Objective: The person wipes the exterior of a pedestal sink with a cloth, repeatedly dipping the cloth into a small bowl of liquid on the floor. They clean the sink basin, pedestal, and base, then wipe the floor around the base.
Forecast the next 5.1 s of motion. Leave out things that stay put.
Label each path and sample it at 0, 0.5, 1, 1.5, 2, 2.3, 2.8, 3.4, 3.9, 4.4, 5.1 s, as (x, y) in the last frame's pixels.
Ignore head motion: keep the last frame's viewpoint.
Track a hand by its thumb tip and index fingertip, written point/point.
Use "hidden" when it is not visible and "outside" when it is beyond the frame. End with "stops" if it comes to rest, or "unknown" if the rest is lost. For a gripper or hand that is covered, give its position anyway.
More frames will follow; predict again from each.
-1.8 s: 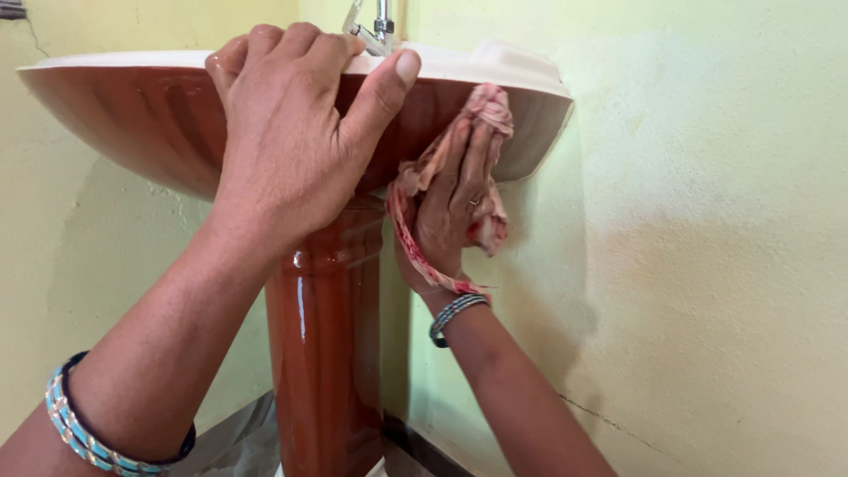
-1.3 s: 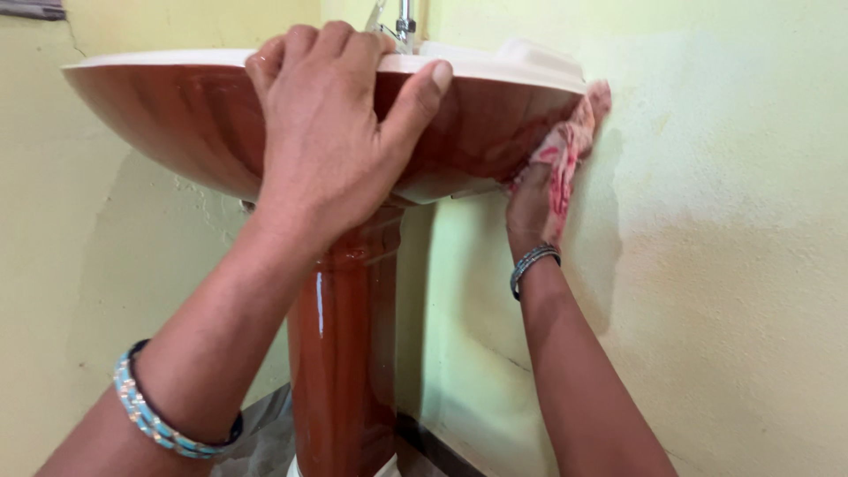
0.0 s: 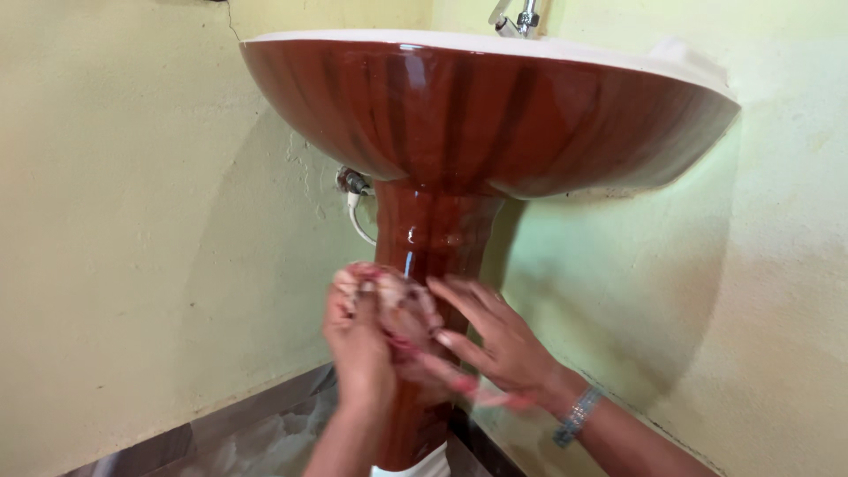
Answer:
pink and red patterned cloth: (398, 311) (531, 289) (696, 150) (622, 142) (342, 155) (423, 186) (685, 82) (438, 205) (653, 205) (704, 201) (555, 203)
left hand: (367, 287)/(372, 278) (560, 318)/(534, 278) (508, 288)/(490, 257) (377, 239)/(376, 214) (295, 233)/(308, 213) (299, 242)/(315, 224) (315, 240)/(330, 224) (326, 237)/(344, 226) (372, 250)/(380, 244) (377, 253)/(385, 248) (351, 284)/(367, 276)
right hand: (442, 338)/(437, 279) (541, 301)/(543, 265) (741, 130)/(733, 122) (580, 106)/(645, 67) (300, 171)/(282, 120) (384, 188)/(354, 149) (627, 107)/(698, 57) (416, 181)/(418, 131) (612, 150)/(660, 109) (703, 144)/(730, 139) (480, 158)/(477, 119)

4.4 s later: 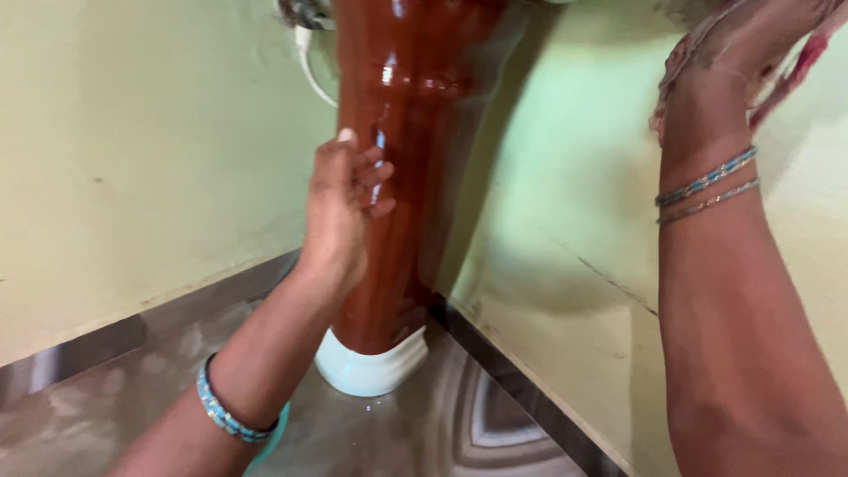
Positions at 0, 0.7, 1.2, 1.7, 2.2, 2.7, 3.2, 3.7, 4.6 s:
pink and red patterned cloth: (782, 73) (598, 62) (462, 77) (542, 70) (495, 84) (413, 84) (509, 81) (382, 255) (397, 246)
left hand: (343, 136)/(357, 135) (310, 180)/(335, 172) (264, 229)/(293, 216) (250, 254)/(280, 243) (251, 270)/(277, 259) (306, 237)/(329, 226) (323, 241)/(342, 232) (361, 240)/(358, 214) (396, 219)/(399, 190)
right hand: outside outside (429, 60)/(441, 24) (585, 43)/(575, 17) (474, 56)/(541, 51) (383, 115)/(365, 63) (488, 77)/(508, 50) (380, 273)/(370, 250) (405, 251)/(408, 203)

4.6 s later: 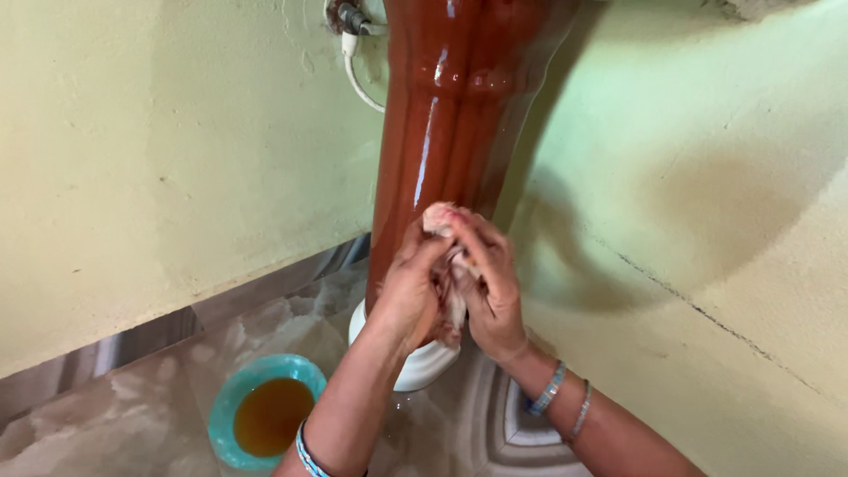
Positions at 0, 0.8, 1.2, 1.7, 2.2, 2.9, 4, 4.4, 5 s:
pink and red patterned cloth: (448, 258) (541, 170) (471, 313) (533, 109) (493, 218) (457, 315) (468, 321) (460, 344) (478, 342)
left hand: (448, 232)/(448, 203) (419, 270)/(414, 235) (430, 318)/(418, 303) (423, 301)/(407, 269) (410, 289)/(400, 266) (403, 341)/(397, 333) (384, 352)/(386, 347) (386, 350)/(389, 345) (379, 347)/(381, 344)
right hand: (455, 264)/(461, 217) (530, 178)/(567, 167) (478, 313)/(467, 309) (555, 107)/(568, 97) (533, 106)/(547, 103) (448, 313)/(457, 302) (452, 315)/(467, 311) (441, 349)/(464, 339) (481, 319)/(477, 326)

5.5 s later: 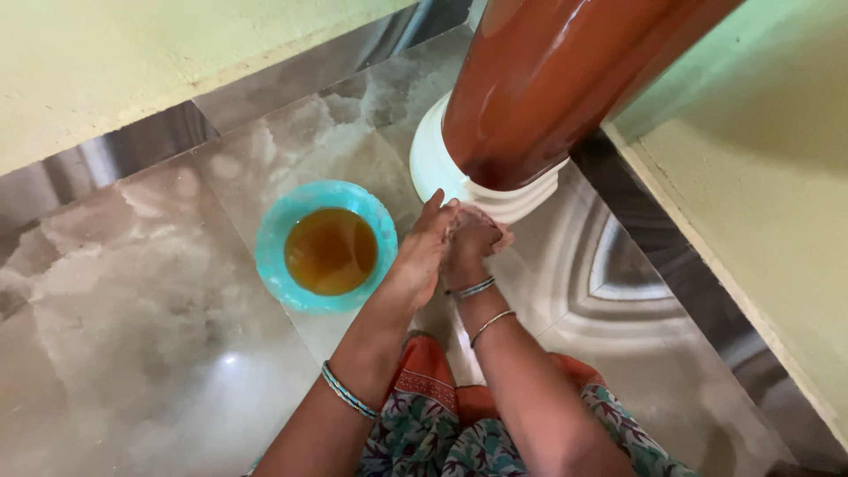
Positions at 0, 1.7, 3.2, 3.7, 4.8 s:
pink and red patterned cloth: (480, 228) hidden hidden hidden outside
left hand: (451, 204)/(444, 191) (424, 149)/(438, 143) outside outside outside

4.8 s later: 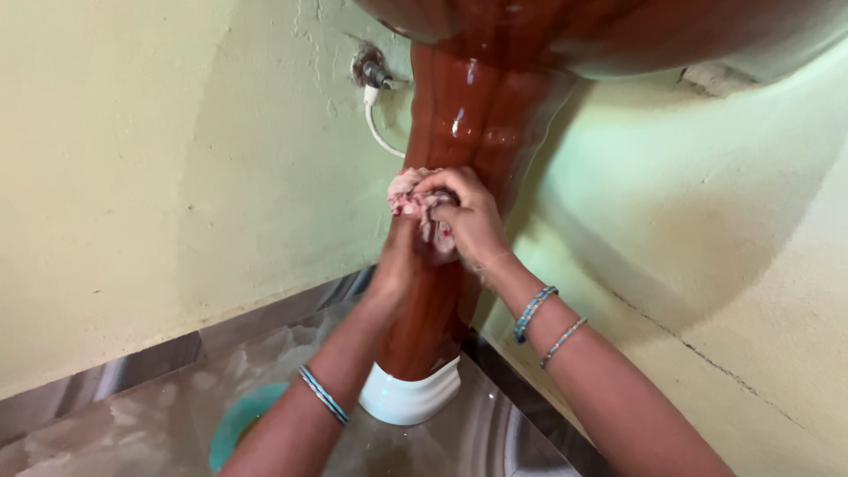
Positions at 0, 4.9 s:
pink and red patterned cloth: (424, 205) (637, 162)
left hand: (413, 208)/(434, 200) outside
right hand: (438, 211)/(424, 192) (650, 142)/(673, 83)

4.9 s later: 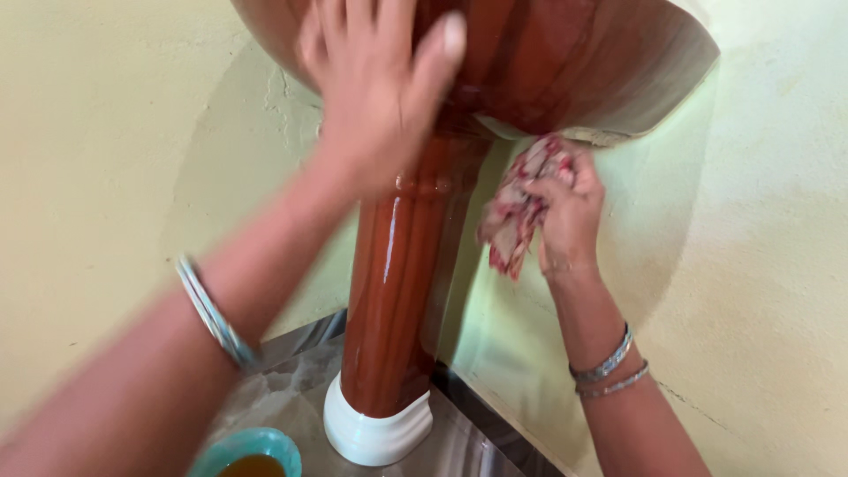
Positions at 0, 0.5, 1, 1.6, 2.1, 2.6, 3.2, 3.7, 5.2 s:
pink and red patterned cloth: (527, 199) (462, 287) (442, 253) (695, 19) (346, 18) outside (728, 24) (396, 86) (426, 167)
left hand: (448, 42)/outside (435, 283)/(445, 268) (459, 270)/(460, 232) (393, 178)/(363, 136) (348, 182)/(340, 161) (339, 194)/(341, 175) (334, 197)/(344, 178) (345, 201)/(360, 187) (379, 231)/(373, 219)
right hand: (533, 183)/(546, 137) (480, 266)/(475, 260) (487, 267)/(488, 229) (756, 25)/outside (356, 43)/outside (324, 6)/outside (727, 28)/outside (393, 115)/(362, 75) (451, 173)/(450, 139)

